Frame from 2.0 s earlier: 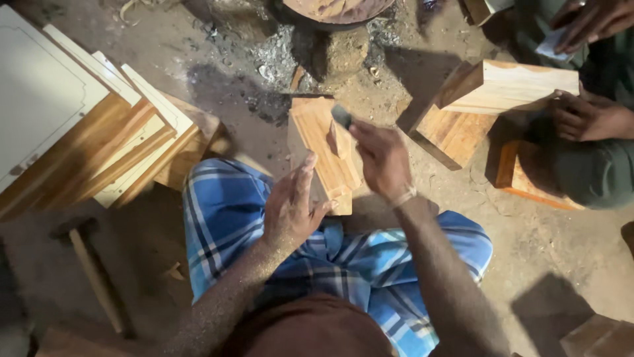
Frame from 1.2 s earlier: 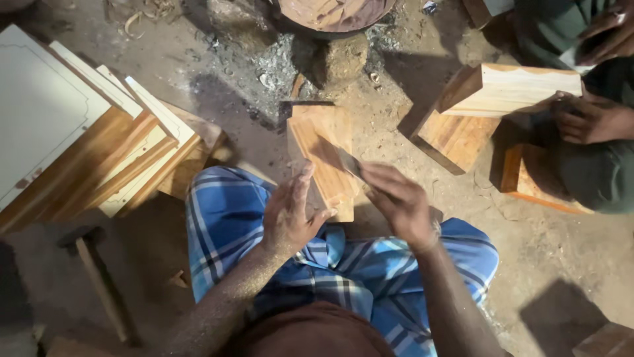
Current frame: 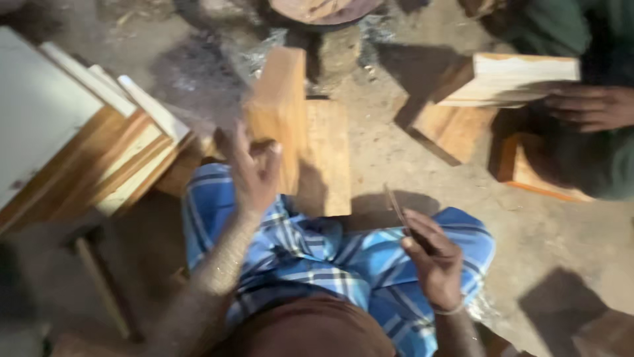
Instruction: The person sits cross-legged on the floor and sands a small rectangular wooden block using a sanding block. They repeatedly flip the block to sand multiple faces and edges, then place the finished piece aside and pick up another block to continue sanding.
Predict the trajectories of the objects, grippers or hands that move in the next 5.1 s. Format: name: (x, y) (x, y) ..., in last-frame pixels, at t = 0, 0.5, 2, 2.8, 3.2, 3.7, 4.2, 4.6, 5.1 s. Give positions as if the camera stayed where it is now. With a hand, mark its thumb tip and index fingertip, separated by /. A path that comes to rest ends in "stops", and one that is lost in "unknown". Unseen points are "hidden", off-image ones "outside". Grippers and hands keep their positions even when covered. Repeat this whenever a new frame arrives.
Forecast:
metal scraper blade with dark grip: (397, 209) (408, 220) hidden (442, 230) (335, 197) (316, 193) (353, 151) (370, 137) (306, 205)
orange-toned wooden block: (277, 121) (272, 146) outside hidden hidden hidden hidden hidden hidden
two-tone tan and pale wooden block: hidden hidden outside (324, 168) (332, 163) (337, 163) (329, 167) (325, 170) (338, 160)
left hand: (290, 155)/(244, 122) (246, 171)/(241, 144) (302, 218)/(298, 191) (321, 175)/(307, 159) (326, 136)/(323, 132) (323, 137)/(324, 138) (321, 140)/(318, 144) (322, 144)/(318, 144) (326, 139)/(321, 139)
right hand: (403, 242)/(406, 222) (398, 238)/(395, 230) outside (438, 240)/(418, 233) (335, 216)/(341, 193) (319, 212)/(323, 190) (359, 175)/(363, 158) (376, 156)/(381, 140) (317, 219)/(314, 201)

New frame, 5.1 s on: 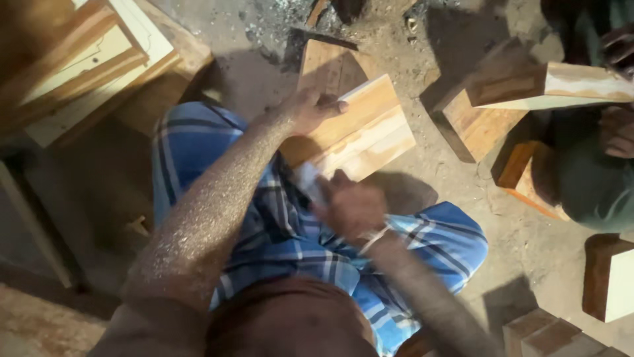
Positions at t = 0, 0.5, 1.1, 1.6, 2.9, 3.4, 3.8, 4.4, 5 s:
metal scraper blade with dark grip: (311, 182) (318, 204) (374, 169) (417, 135) (381, 169) (398, 161) (410, 90) (365, 215) (396, 84)
two-tone tan and pale wooden block: (352, 134) (350, 134) (343, 139) (338, 139) (308, 105) (335, 122) (359, 130) (359, 128) (346, 131)
left hand: (346, 108)/(335, 103) (348, 107)/(336, 99) (343, 109)/(333, 103) (344, 110)/(334, 103) (279, 98)/(272, 75) (348, 144)/(322, 87) (363, 127)/(353, 91) (354, 123)/(345, 91) (351, 158)/(372, 151)
right hand: (321, 201)/(320, 179) (319, 227)/(327, 201) (375, 181)/(383, 166) (402, 154)/(411, 151) (388, 183)/(377, 168) (396, 179)/(396, 156) (400, 124)/(406, 102) (377, 250)/(371, 228) outside

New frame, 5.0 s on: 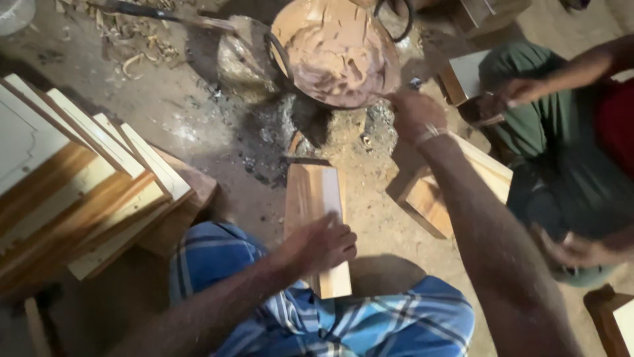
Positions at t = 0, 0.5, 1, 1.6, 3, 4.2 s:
metal scraper blade with dark grip: (357, 191) (359, 115) (356, 183) (355, 281) (374, 207) (377, 177)
two-tone tan and pale wooden block: (327, 230) (324, 231) (327, 231) (326, 229) (346, 229) (339, 221)
left hand: (335, 252)/(351, 244) (307, 264)/(321, 236) (295, 268)/(315, 233) (297, 269)/(311, 229) (355, 301)/(330, 247) (338, 280)/(341, 241)
right hand: (397, 112)/(387, 102) (362, 106)/(355, 109) (360, 209)/(362, 190) (378, 318)/(359, 291) (391, 244)/(379, 225) (377, 210)/(368, 193)

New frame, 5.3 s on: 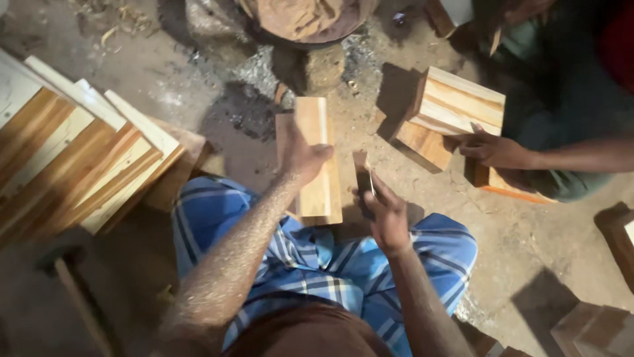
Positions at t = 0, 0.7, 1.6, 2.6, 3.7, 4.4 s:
metal scraper blade with dark grip: (364, 178) (335, 129) (359, 164) (360, 235) (334, 126) (404, 204)
two-tone tan and pale wooden block: (313, 157) (325, 162) (319, 161) (321, 163) (321, 146) (319, 143)
left hand: (332, 142)/(296, 104) (308, 132)/(298, 117) (299, 181)/(324, 160) (334, 128)/(299, 81) (337, 212)/(303, 159) (322, 195)/(352, 162)
right hand: (366, 197)/(366, 173) (353, 160)/(340, 143) (356, 185)/(358, 162) (369, 268)/(365, 250) (358, 156)/(342, 139) (403, 228)/(406, 204)

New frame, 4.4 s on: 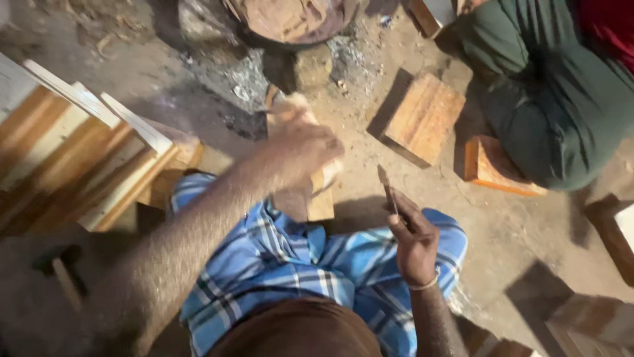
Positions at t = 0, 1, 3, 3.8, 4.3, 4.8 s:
metal scraper blade with dark grip: (389, 193) (354, 202) hidden (414, 230) (357, 130) (320, 161)
two-tone tan and pale wooden block: (312, 144) (327, 161) outside hidden hidden hidden
wooden block with orange and white stripes: hidden hidden outside (325, 179) (297, 165) (299, 176)
left hand: (309, 187)/(337, 154) (316, 205)/(302, 158) (289, 205)/(274, 168) (305, 199)/(290, 168) (281, 167)/(277, 167) (282, 168)/(282, 154)
right hand: (388, 217)/(392, 194) (376, 234)/(356, 209) outside (418, 232)/(391, 229) (366, 143)/(356, 142) (287, 40)/(296, 42)

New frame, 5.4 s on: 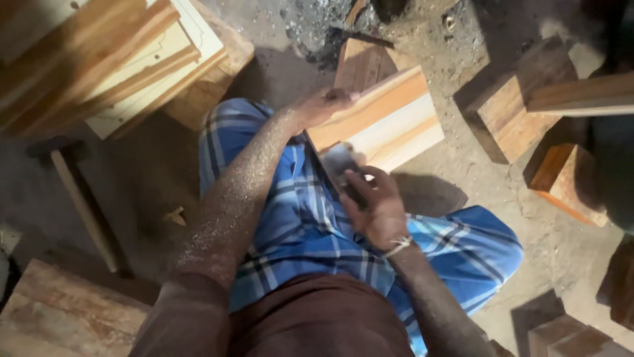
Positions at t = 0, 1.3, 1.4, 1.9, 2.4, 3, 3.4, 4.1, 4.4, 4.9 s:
metal scraper blade with dark grip: (342, 164) (440, 101) (431, 114) (368, 157) (404, 131) (350, 161) (357, 190) (415, 150) (442, 147) (409, 148)
left hand: (358, 97)/(351, 100) (356, 106)/(352, 108) (357, 106)/(355, 107) (357, 106)/(357, 109) (360, 106)/(352, 105) (370, 102)/(360, 105) (365, 105)/(354, 101) (362, 107)/(351, 108) (358, 109)/(348, 111) (361, 110)/(358, 113)
right hand: (344, 202)/(350, 175) (439, 127)/(447, 107) (435, 136)/(440, 113) (371, 177)/(375, 157) (410, 158)/(418, 135) (333, 195)/(348, 180) (369, 217)/(373, 190) (415, 178)/(422, 159) (447, 163)/(450, 146) (399, 158)/(405, 170)

